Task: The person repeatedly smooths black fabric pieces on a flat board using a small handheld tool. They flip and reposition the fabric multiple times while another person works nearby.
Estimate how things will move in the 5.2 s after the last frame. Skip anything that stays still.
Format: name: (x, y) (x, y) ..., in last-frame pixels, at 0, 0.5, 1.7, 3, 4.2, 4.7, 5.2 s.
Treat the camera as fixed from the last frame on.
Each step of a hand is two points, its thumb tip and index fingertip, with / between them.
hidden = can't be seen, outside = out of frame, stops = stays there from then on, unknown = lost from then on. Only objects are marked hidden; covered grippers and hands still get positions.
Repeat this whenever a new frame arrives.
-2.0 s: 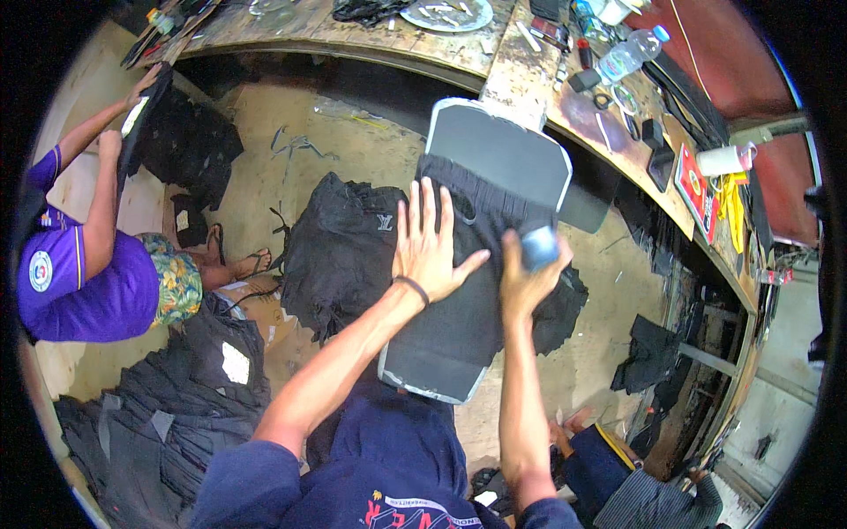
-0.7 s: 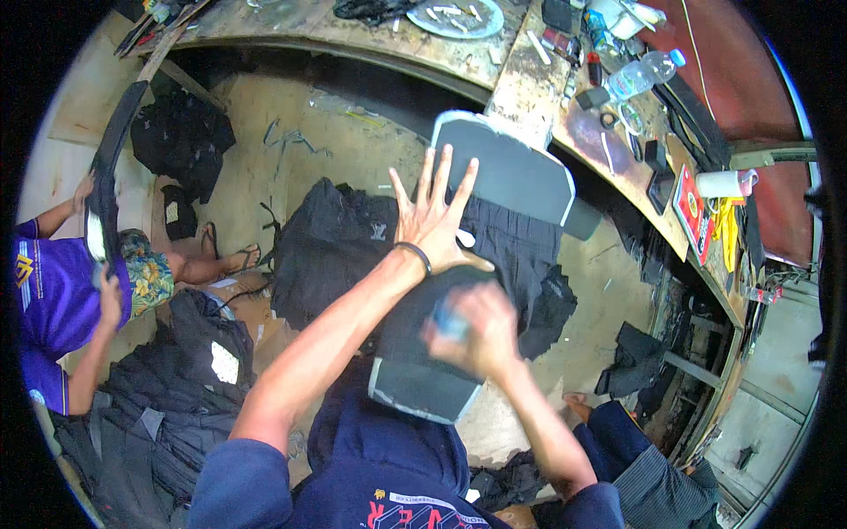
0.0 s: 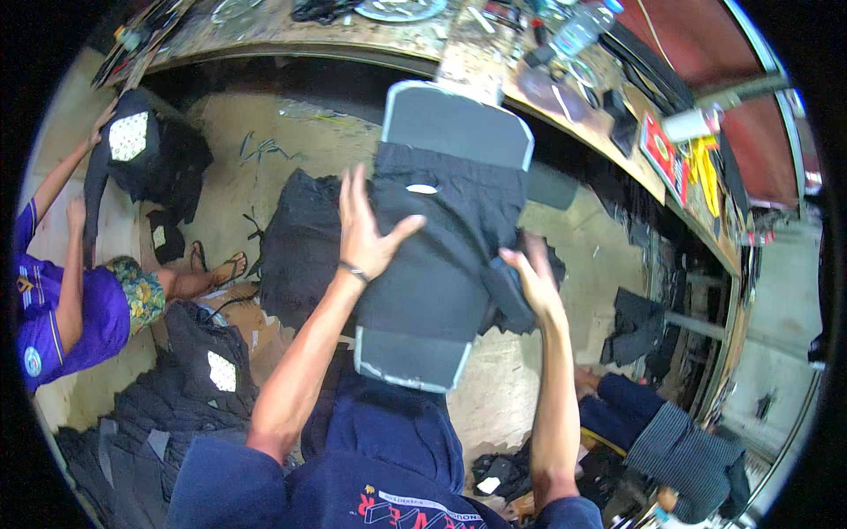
small blue handheld smoothing block: (507, 294) (520, 475) (408, 427) (497, 341) (425, 258) (412, 330) (498, 250)
black shorts with white patterned pocket: (441, 245) (506, 426) (312, 240) stops
black shorts with white patterned pocket: hidden hidden (304, 325) (423, 253) (416, 247) (421, 245) (428, 267)
left hand: (420, 226)/(373, 179) (464, 462)/(472, 412) (343, 377)/(345, 370) (481, 280)/(468, 247) (465, 203)/(458, 199) (477, 223)/(464, 196) (394, 269)/(373, 243)
right hand: (508, 257)/(504, 256) (536, 447)/(527, 440) (407, 431)/(401, 401) (470, 312)/(487, 322) (397, 288)/(416, 267) (393, 310)/(412, 288) (468, 276)/(500, 241)

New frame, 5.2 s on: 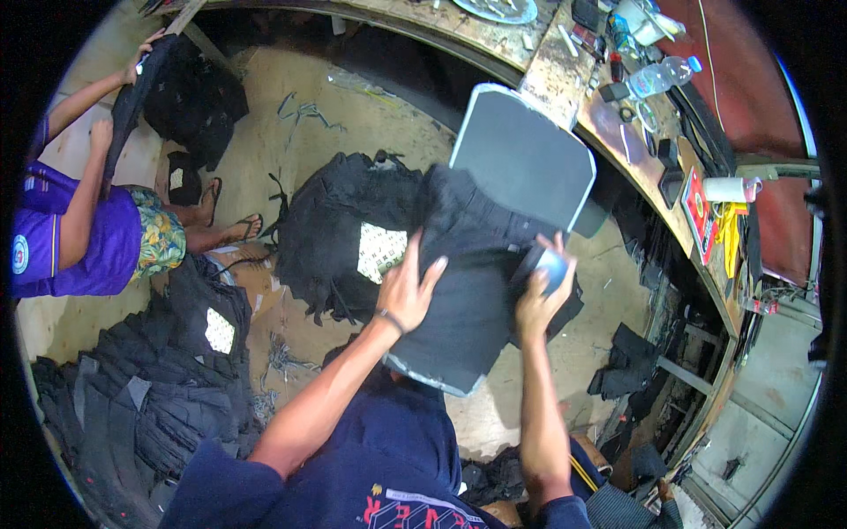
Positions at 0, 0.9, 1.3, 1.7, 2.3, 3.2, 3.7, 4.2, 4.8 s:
small blue handheld smoothing block: (544, 270) (603, 229) (512, 285) (466, 330) (433, 313) (469, 398) (551, 286) (442, 283) (445, 311)
black shorts with white patterned pocket: (474, 271) (497, 237) (488, 236) (495, 239) (499, 235) (431, 350) (469, 256) (472, 247) (467, 245)
left hand: (440, 266)/(421, 235) (533, 226)/(530, 137) (536, 228)/(539, 145) (541, 227)/(545, 147) (544, 233)/(574, 163) (361, 329)/(354, 317) (504, 287)/(532, 210) (518, 275)/(564, 220) (522, 267)/(563, 212)
right hand: (512, 289)/(546, 262) (596, 223)/(598, 225) (499, 283)/(520, 274) (459, 306)/(476, 297) (428, 294)/(445, 284) (466, 378)/(479, 383) (559, 274)/(556, 280) (423, 291)/(455, 274) (428, 324)/(450, 309)

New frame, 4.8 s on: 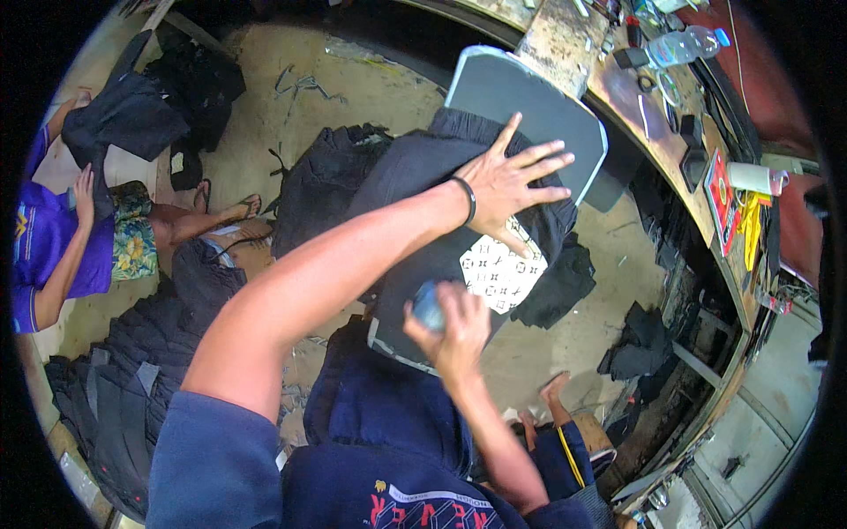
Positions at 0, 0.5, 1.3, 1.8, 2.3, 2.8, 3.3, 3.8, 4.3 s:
small blue handheld smoothing block: (429, 307) (520, 298) (533, 255) (563, 206) (484, 289) (421, 321) (490, 253) (452, 321) (452, 420)
black shorts with white patterned pocket: (457, 231) (453, 239) (466, 259) (457, 231) (472, 233) (476, 247) (468, 245) (477, 242) (397, 357)
left hand: (520, 257)/(569, 195) (499, 227)/(504, 159) (479, 231)/(417, 158) (488, 238)/(457, 215) (489, 223)/(470, 185) (507, 216)/(510, 103) (504, 211)/(506, 100) (502, 207)/(469, 105) (380, 410)/(381, 369)
right hand: (410, 321)/(433, 306) (498, 296)/(522, 277) (495, 246)/(555, 238) (539, 201)/(568, 204) (455, 305)/(497, 277) (410, 310)/(429, 281) (450, 290)/(480, 269) (451, 302)/(477, 285) (460, 397)/(454, 378)

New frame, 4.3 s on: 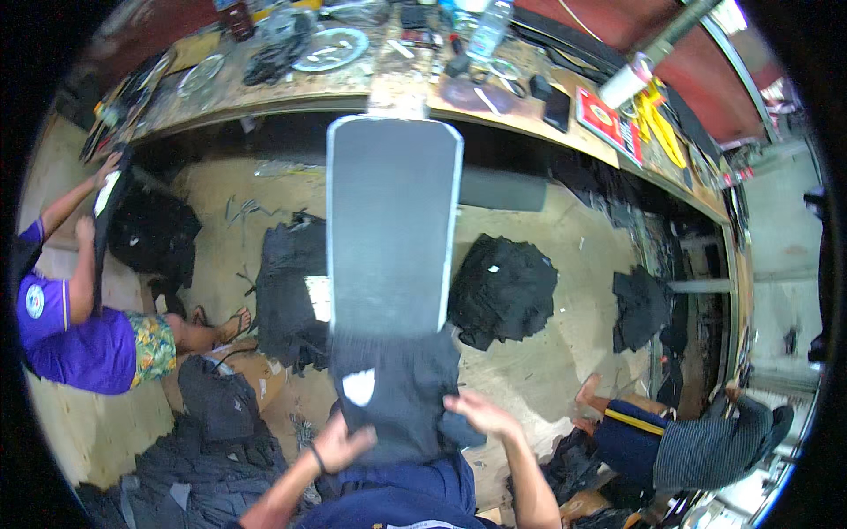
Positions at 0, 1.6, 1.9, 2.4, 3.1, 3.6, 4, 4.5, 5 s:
small blue handheld smoothing block: (461, 427) (392, 459) (399, 427) (467, 419) (441, 323) (431, 309) (426, 310) (363, 334) (354, 296)
black shorts with white patterned pocket: (394, 397) (295, 280) stops
black shorts with white patterned pocket: hidden (303, 413) (360, 402) (400, 408) (391, 237) (389, 222) (386, 220) (394, 224) (397, 218)
left hand: (380, 429)/(372, 396) (286, 392)/(295, 394) (335, 394)/(351, 374) (364, 408)/(343, 394) (435, 221)/(421, 172) (423, 230)/(429, 183) (425, 177)/(422, 170) (426, 173)/(413, 144) (435, 153)/(417, 134)
right hand: (454, 399)/(449, 391) (376, 457)/(381, 430) (374, 433)/(382, 417) (443, 390)/(453, 403) (423, 291)/(466, 271) (422, 263)/(462, 254) (424, 266)/(463, 256) (338, 339)/(353, 296) (350, 279)/(360, 261)

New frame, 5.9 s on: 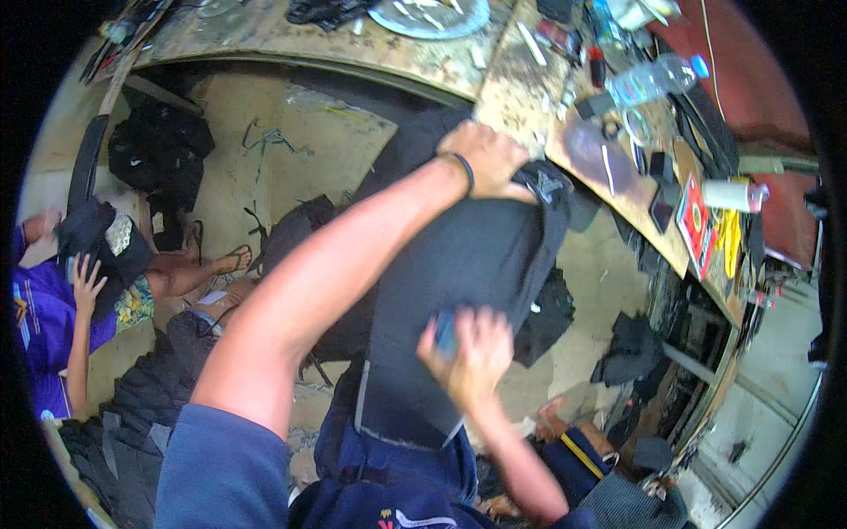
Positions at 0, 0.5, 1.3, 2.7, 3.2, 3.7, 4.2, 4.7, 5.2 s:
small blue handheld smoothing block: (446, 335) (535, 268) (440, 431) (487, 311) (457, 277) (423, 317) (458, 213) (526, 207) (456, 232)
black shorts with white patterned pocket: (457, 264) (455, 256) (423, 403) (472, 261) (471, 254) (467, 260) (474, 251) (473, 243) (472, 231)
left hand: (532, 201)/(505, 162) (502, 187)/(493, 132) (410, 377)/(370, 323) (534, 177)/(490, 146) (539, 171)/(504, 124) (542, 174)/(511, 128) (544, 171)/(511, 129) (542, 159)/(519, 115) (500, 158)/(486, 73)
right hand: (434, 325)/(456, 318) (485, 276)/(531, 232) (414, 418)/(463, 385) (472, 292)/(496, 288) (441, 288)/(466, 281) (409, 290)/(432, 281) (443, 222)/(468, 211) (510, 206)/(534, 199) (442, 219)/(467, 206)

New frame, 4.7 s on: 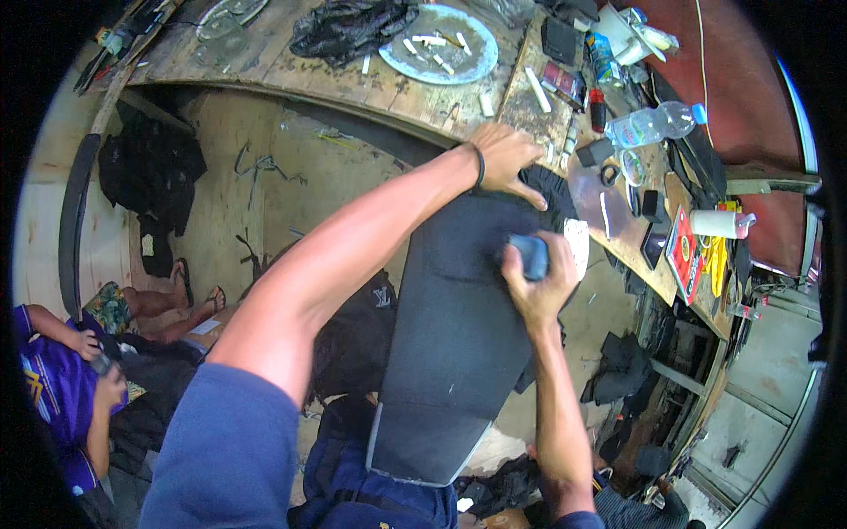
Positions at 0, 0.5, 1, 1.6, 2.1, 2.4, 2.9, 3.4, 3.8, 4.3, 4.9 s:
small blue handheld smoothing block: (528, 257) (464, 287) (446, 307) (484, 411) (505, 379) (455, 454) (408, 460) (448, 401) (445, 326) (408, 422) (405, 438)
black shorts with white patterned pocket: (476, 291) (474, 278) (480, 278) (467, 299) (451, 339) (416, 422) (379, 414) (448, 312) (447, 296) (449, 310) (446, 325)
left hand: (544, 210)/(522, 164) (502, 206)/(491, 118) (504, 194)/(489, 116) (394, 280)/(399, 268) (389, 331)/(380, 298) (356, 420)/(347, 398) (282, 410)/(277, 395) (506, 324)/(536, 268) (518, 320)/(520, 262) (524, 318)/(507, 264) (521, 317)/(549, 242)
right hand: (513, 256)/(535, 248) (450, 273)/(475, 261) (431, 327)/(454, 319) (484, 396)/(486, 397) (501, 377)/(534, 333) (429, 450)/(471, 419) (396, 473)/(419, 430) (431, 415)/(478, 388) (414, 344)/(455, 324) (395, 408)/(417, 380) (398, 435)/(416, 421)

